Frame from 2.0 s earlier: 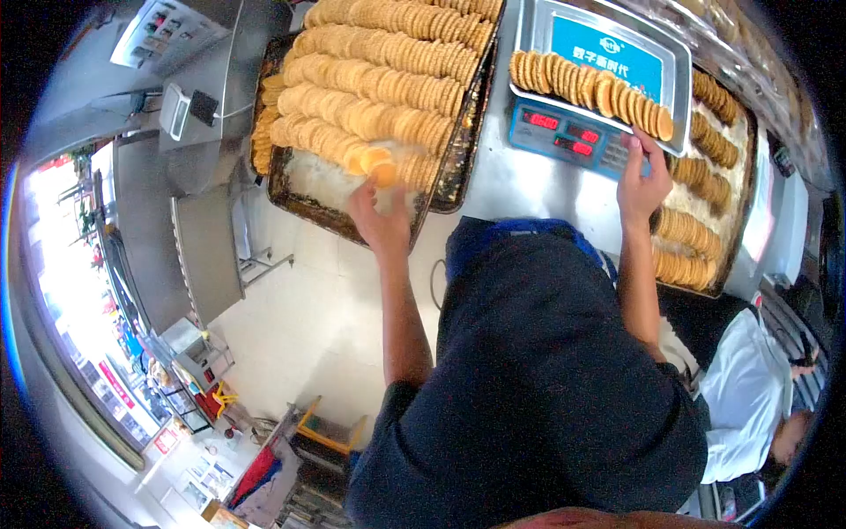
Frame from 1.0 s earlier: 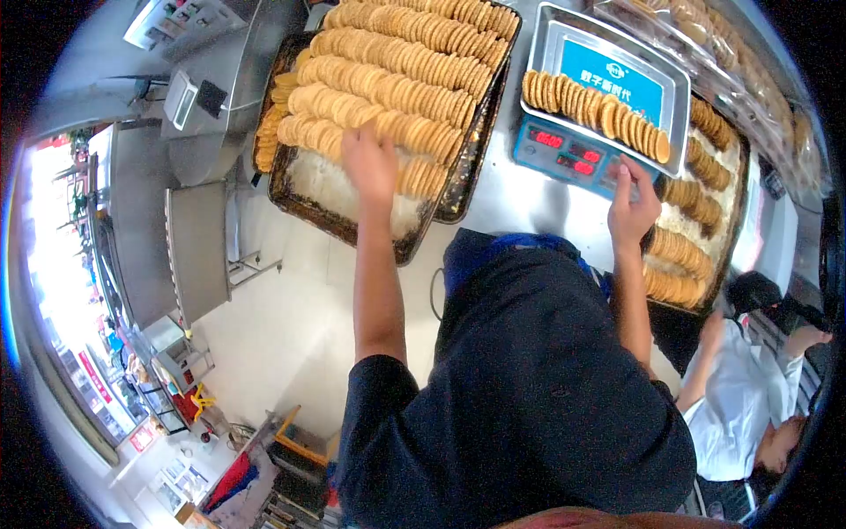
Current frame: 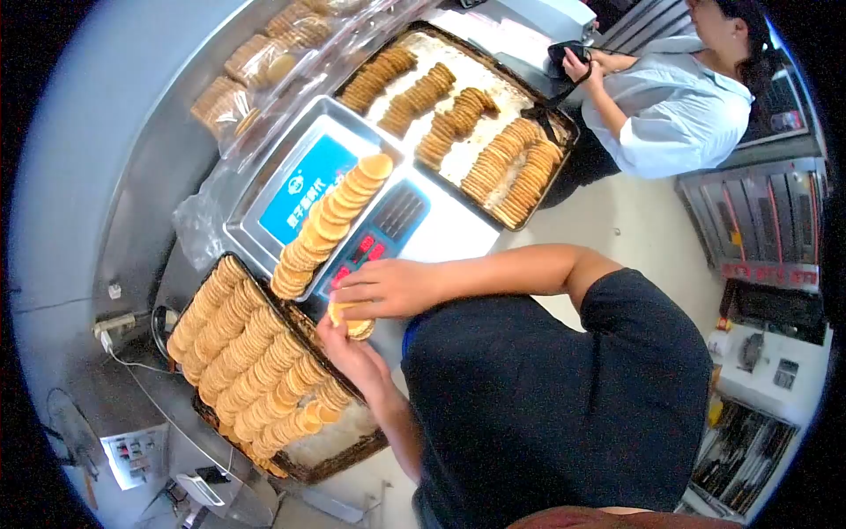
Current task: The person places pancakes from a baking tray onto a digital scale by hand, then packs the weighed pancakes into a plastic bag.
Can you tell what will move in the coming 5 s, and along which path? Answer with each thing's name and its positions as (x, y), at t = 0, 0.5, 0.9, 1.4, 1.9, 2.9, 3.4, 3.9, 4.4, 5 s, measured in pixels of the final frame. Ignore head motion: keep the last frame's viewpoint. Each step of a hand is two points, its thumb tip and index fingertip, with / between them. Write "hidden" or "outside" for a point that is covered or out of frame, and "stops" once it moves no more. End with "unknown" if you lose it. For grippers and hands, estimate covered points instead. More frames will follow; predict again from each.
small stack of pancakes: (350, 319) (381, 147) (367, 172) stops
small stack of pancakes: hidden hidden hidden hidden hidden hidden (283, 394) (324, 345) (384, 151) (377, 162)
left hand: (333, 321)/(333, 303) (356, 299)/(366, 289) (348, 313)/(356, 303) (384, 329)/(361, 323) (358, 352)/(350, 348) (302, 410)/(293, 411) (290, 398)/(282, 399) (308, 361)/(307, 353) (335, 325)/(339, 311) (330, 339)/(334, 328)
right hand: (368, 314)/(344, 315) (379, 159)/(384, 137) (363, 184)/(368, 156) (408, 164)/(406, 159) (405, 161)/(400, 156) (356, 224)/(350, 219) (354, 231)/(348, 227) (343, 348)/(315, 356) (381, 155)/(382, 142) (396, 158)/(395, 151)

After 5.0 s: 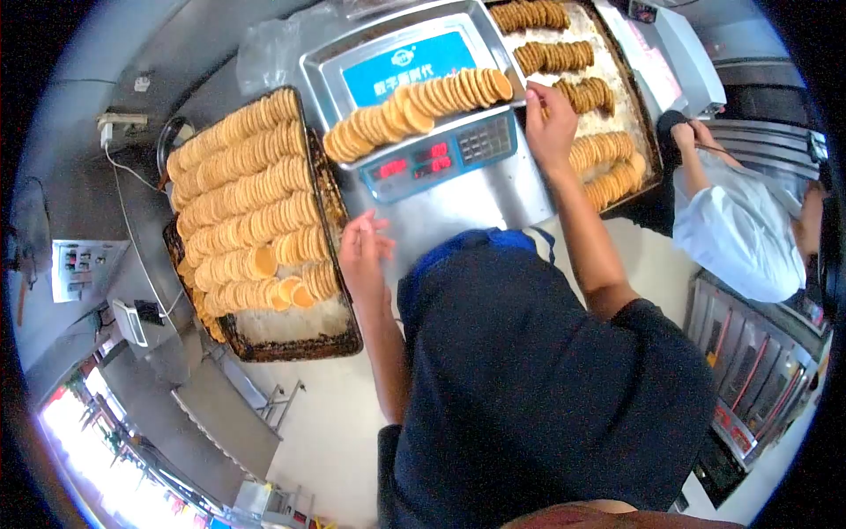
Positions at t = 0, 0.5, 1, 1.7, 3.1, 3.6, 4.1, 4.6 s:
clear plastic zip bag: hidden hidden hidden hidden hidden (657, 54) (657, 54) (643, 33)
left hand: (363, 222)/(370, 213) (369, 218)/(374, 209) (372, 216)/(375, 208) (402, 195)/(401, 189) (385, 318)/(402, 289) (415, 322)/(423, 334) (445, 283)/(449, 281) (443, 282)/(444, 299)
right hand: (530, 93)/(531, 87) (531, 102)/(529, 95) (527, 97)/(528, 88) (498, 147)/(495, 135) (421, 233)/(410, 228) (439, 250)/(433, 245) (640, 163)/(624, 172) (642, 51)/(645, 50)

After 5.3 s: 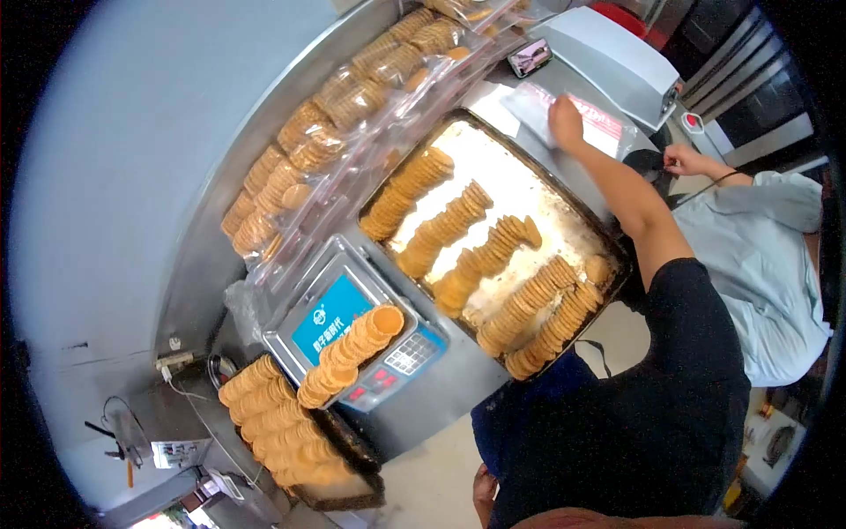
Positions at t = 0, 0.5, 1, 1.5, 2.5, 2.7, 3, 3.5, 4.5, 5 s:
clear plastic zip bag: (549, 114) (540, 101) (379, 462) (397, 494) (391, 493) (381, 490) (384, 498) (367, 508) (396, 527) outside
left hand: (486, 454)/(488, 457) (488, 449)/(487, 448) (485, 452)/(490, 453) (514, 453)/(518, 453) (531, 448)/(535, 447) (525, 453)/(523, 449) (526, 462)/(532, 458) (532, 426)/(538, 424) (479, 460)/(480, 456) (473, 485)/(482, 470)
right hand: (552, 104)/(558, 104) (541, 55)/(555, 34) (412, 447)/(416, 447) (424, 471)/(420, 471) (413, 469)/(408, 472) (408, 467)/(402, 470) (406, 474)/(403, 478) (397, 488)/(394, 490) (421, 509)/(418, 512) (410, 515)/(405, 510)

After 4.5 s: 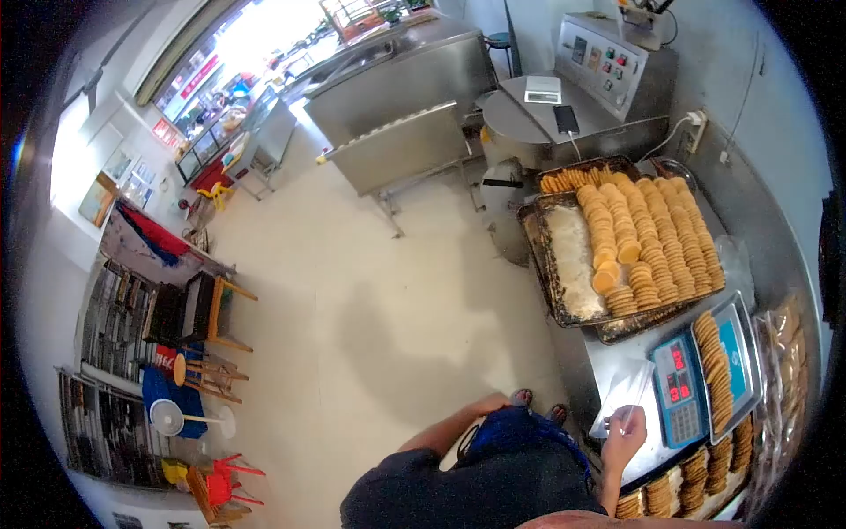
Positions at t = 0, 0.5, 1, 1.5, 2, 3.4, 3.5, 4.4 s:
clear plastic zip bag: (624, 394) (612, 375) (686, 414) (673, 437) (668, 409) (657, 384) (655, 391) (652, 416)
left hand: (510, 412)/(509, 411) (509, 413)/(509, 419) (611, 434)/(606, 434) (662, 440)/(658, 446) (652, 424)/(646, 424) (636, 379)/(659, 362) (646, 381)/(661, 374) (656, 404)/(663, 396)
right hand: (615, 419)/(618, 417) (606, 400)/(614, 396) (658, 445)/(680, 430) (653, 466)/(676, 446) (654, 440)/(667, 424) (677, 388)/(679, 391) (666, 394)/(669, 392) (728, 434)/(745, 410)

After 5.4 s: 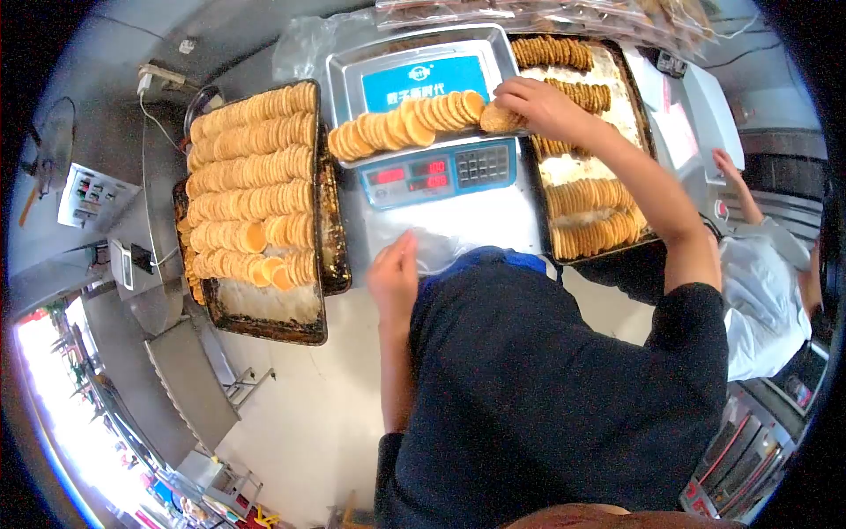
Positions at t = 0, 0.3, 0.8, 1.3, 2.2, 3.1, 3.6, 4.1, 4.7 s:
clear plastic zip bag: (434, 249) (419, 236) (401, 232) (409, 238) (391, 244) (379, 255) (378, 250) (401, 244) (391, 234)
stack of round pancakes: (501, 118) (472, 187) (440, 219) (410, 231) (382, 247) (366, 253) (368, 247) (375, 240) (375, 240)
left hand: (411, 243)/(407, 234) (389, 234)/(385, 227) (442, 232)/(434, 211) (472, 239)/(475, 220) (456, 241)/(451, 233) (448, 244)/(436, 229) (447, 243)/(433, 222) (455, 238)/(444, 221) (444, 221)/(444, 212)
right hand: (523, 115)/(500, 102) (486, 211)/(480, 165) (438, 235)/(441, 215) (421, 240)/(416, 227) (409, 248)/(396, 233) (413, 245)/(404, 233) (406, 242)/(398, 233) (488, 225)/(478, 223) (490, 110)/(448, 83)

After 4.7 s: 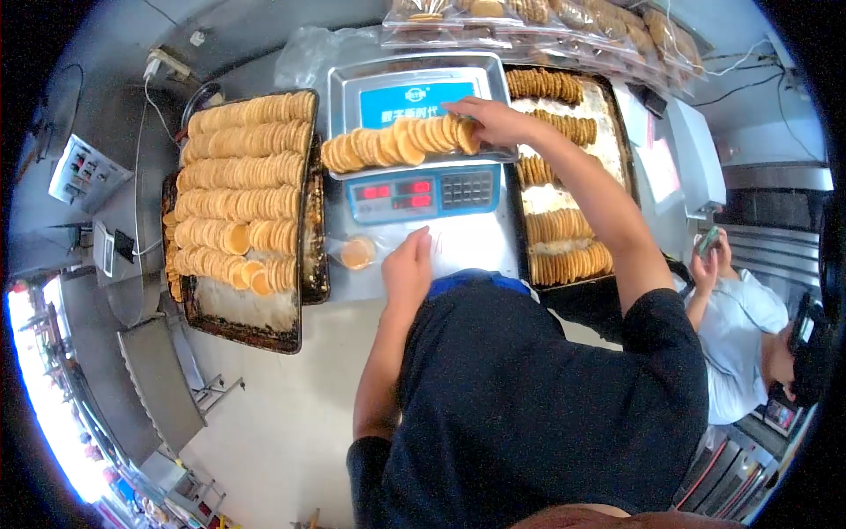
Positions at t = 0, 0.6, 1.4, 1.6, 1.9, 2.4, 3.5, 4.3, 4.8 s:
clear plastic zip bag: (374, 247) (372, 251) (385, 250) (384, 250) (374, 255) (378, 256) (385, 249) (398, 255) (401, 261)
stack of round pancakes: (464, 134) (470, 136) (475, 241) (482, 250) (438, 246) (376, 251) (372, 243) stops
left hand: (427, 239)/(427, 230) (427, 244)/(426, 236) (432, 212)/(472, 222) (457, 269)/(428, 247) (433, 255)/(425, 248) (439, 263)/(435, 260) (450, 258)/(448, 255) (358, 238)/(350, 228) (352, 232)/(355, 227)
right hand: (479, 135)/(442, 106) (482, 150)/(467, 127) (482, 255)/(484, 225) (484, 257)/(487, 241) (432, 256)/(431, 256) (376, 263)/(385, 253) (413, 255)/(396, 243) (389, 263)/(386, 244) (398, 270)/(381, 240)

